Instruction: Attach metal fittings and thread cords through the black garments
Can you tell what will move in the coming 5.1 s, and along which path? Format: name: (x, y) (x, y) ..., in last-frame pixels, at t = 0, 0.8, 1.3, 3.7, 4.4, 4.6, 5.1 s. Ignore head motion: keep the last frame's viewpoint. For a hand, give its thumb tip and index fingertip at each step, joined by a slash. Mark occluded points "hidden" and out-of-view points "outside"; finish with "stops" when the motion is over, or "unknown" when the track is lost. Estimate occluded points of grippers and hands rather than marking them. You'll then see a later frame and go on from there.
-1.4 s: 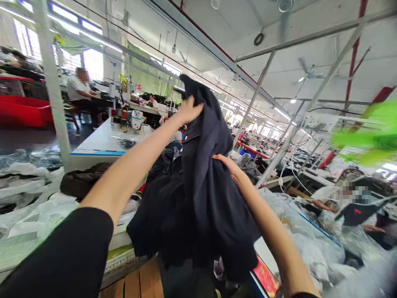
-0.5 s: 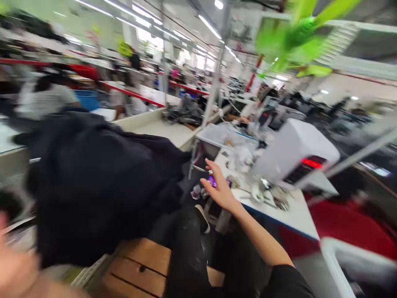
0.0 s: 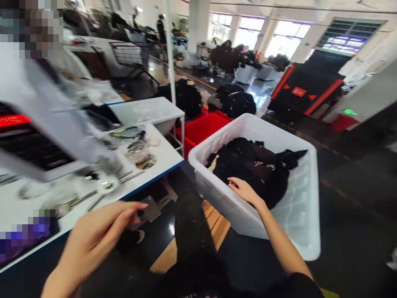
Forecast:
black garment with beige lining: (233, 170) (233, 170) (233, 168) outside (148, 269) (166, 259) (159, 261)
left hand: (156, 196)/(163, 194) (217, 170)/(216, 172) (222, 175)/(218, 169) outside (142, 225)/(142, 226) (150, 235)/(150, 238) (147, 232)/(152, 230)
right hand: (231, 185)/(227, 180) (227, 170)/(230, 166) (233, 166)/(230, 162) unknown

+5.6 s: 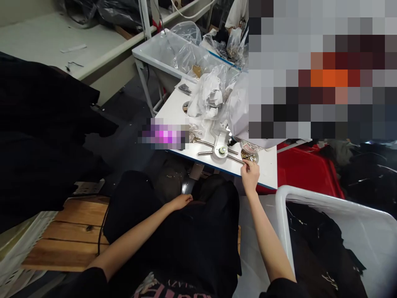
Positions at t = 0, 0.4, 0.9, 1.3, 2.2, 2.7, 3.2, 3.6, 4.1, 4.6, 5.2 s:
black garment with beige lining: (183, 232) (182, 235) (183, 233) (182, 234) (182, 234) (181, 232) (182, 232) (181, 233) (180, 239) (174, 252) (168, 249)
small brass fitting: (245, 163) (246, 159) (225, 150) (226, 148) (226, 146) (225, 145) (226, 145) (226, 145) hidden hidden hidden
left hand: (192, 200)/(193, 203) (195, 201)/(193, 201) (196, 202)/(195, 202) (196, 201)/(194, 201) (195, 203)/(195, 201) (196, 202)/(195, 201) (195, 202)/(195, 201) (195, 202)/(194, 201) (188, 207)/(185, 206) (153, 258)/(158, 240) (116, 264)/(145, 240)
right hand: (246, 165)/(242, 161) (247, 160)/(248, 157) (227, 147)/(231, 147) (230, 146)/(234, 146) (232, 145)/(238, 143) (232, 146)/(237, 143) (232, 146)/(236, 144) (232, 147)/(237, 144) (240, 176)/(238, 170) (193, 240)/(192, 219) (184, 227)/(186, 227)

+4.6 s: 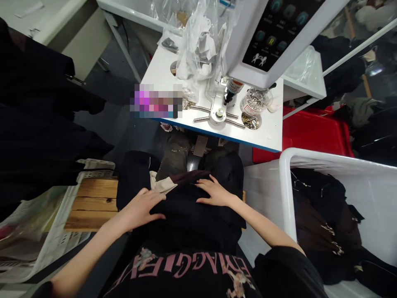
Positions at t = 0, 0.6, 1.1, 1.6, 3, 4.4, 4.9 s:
black garment with beige lining: (183, 211) (178, 209) (183, 205) (189, 200) (189, 189) (195, 195) (195, 195)
left hand: (164, 216)/(167, 203) (133, 222)/(155, 204) unknown
right hand: (199, 201)/(196, 184) (190, 191)/(192, 193) unknown

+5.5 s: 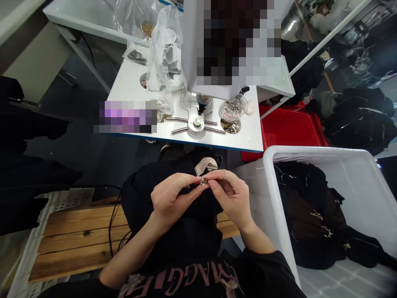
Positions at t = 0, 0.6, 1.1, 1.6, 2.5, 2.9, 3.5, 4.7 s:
black garment with beige lining: (177, 219) (177, 219) (177, 219) (176, 204) (177, 200) (176, 200) (175, 202) (176, 204)
small silver fitting: (203, 181) (201, 181) (199, 166) (202, 120) (198, 122) stops
left hand: (204, 185)/(201, 180) (200, 184)/(198, 177) (199, 171)/(194, 159) (191, 170)/(193, 167) stops
right hand: (212, 182)/(205, 179) (206, 183)/(201, 179) (203, 164)/(200, 164) (202, 119)/(201, 120) (198, 118)/(199, 121) stops

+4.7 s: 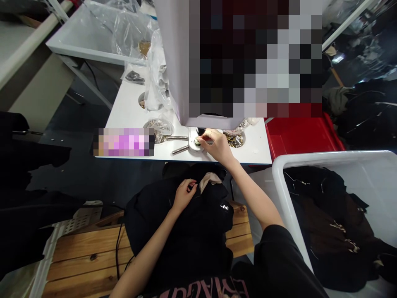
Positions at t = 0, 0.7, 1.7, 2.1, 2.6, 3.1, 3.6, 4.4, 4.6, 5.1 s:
black garment with beige lining: (181, 228) (181, 227) (181, 226) (182, 225) (179, 232) (153, 292) outside (159, 278) (159, 274) (154, 269)
left hand: (196, 185)/(197, 182) (196, 185)/(197, 182) (194, 185)/(197, 182) (197, 195)/(195, 184) (169, 199)/(176, 195) (142, 294)/(145, 284) (159, 258)/(164, 253) (200, 250)/(202, 225) (203, 252)/(205, 227) (204, 287)/(217, 260)
right hand: (199, 139)/(200, 141) (199, 139)/(200, 141) (199, 139)/(199, 140) (214, 160)/(208, 159) (198, 199)/(188, 190) (200, 236)/(183, 244) (202, 244)/(185, 253) (221, 247)/(209, 256) (215, 271)/(213, 271) (212, 294)/(203, 293)

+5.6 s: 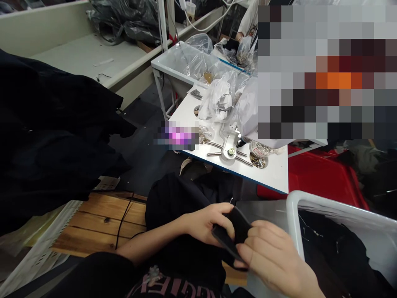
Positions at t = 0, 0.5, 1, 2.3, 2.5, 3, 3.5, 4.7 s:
black garment with beige lining: (189, 228) (195, 228) (200, 226) (195, 224) (197, 221) (196, 223) (196, 223) (194, 226)
left hand: (232, 254)/(230, 243) (229, 215)/(231, 213) (226, 202)/(227, 197) (218, 203)/(220, 199) (213, 192)/(213, 190) (196, 184)/(197, 183) (195, 183)/(197, 182) (200, 188)/(202, 186)
right hand: (241, 253)/(238, 251) (246, 216)/(244, 215) (245, 210)/(243, 213) (245, 207)/(236, 211) (270, 184)/(268, 178) (275, 179)/(276, 176) (269, 181)/(272, 179) (222, 192)/(216, 185)

